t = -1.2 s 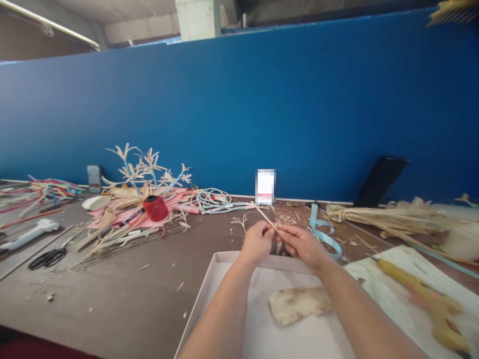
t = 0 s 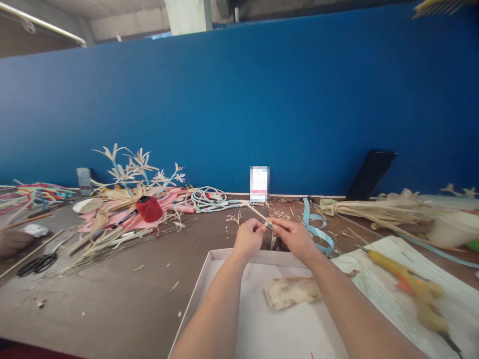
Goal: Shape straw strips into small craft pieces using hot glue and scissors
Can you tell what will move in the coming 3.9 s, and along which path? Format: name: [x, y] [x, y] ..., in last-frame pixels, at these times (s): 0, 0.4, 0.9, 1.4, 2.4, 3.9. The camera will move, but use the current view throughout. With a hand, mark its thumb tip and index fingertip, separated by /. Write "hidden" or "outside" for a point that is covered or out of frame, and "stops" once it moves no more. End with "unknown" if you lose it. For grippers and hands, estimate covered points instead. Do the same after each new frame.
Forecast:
thin pale straw strip: [262, 216] [297, 203] [282, 229] [282, 229] [285, 230] [279, 223]
left hand: [265, 228]/[264, 232] [263, 223]/[265, 226] [265, 224]/[267, 227] [263, 223]/[266, 225] [284, 232]/[282, 241] [274, 226]/[275, 229]
right hand: [275, 225]/[269, 219] [302, 214]/[302, 201] [303, 228]/[288, 213] [310, 225]/[295, 210] [297, 211]/[283, 205] [282, 217]/[282, 223]

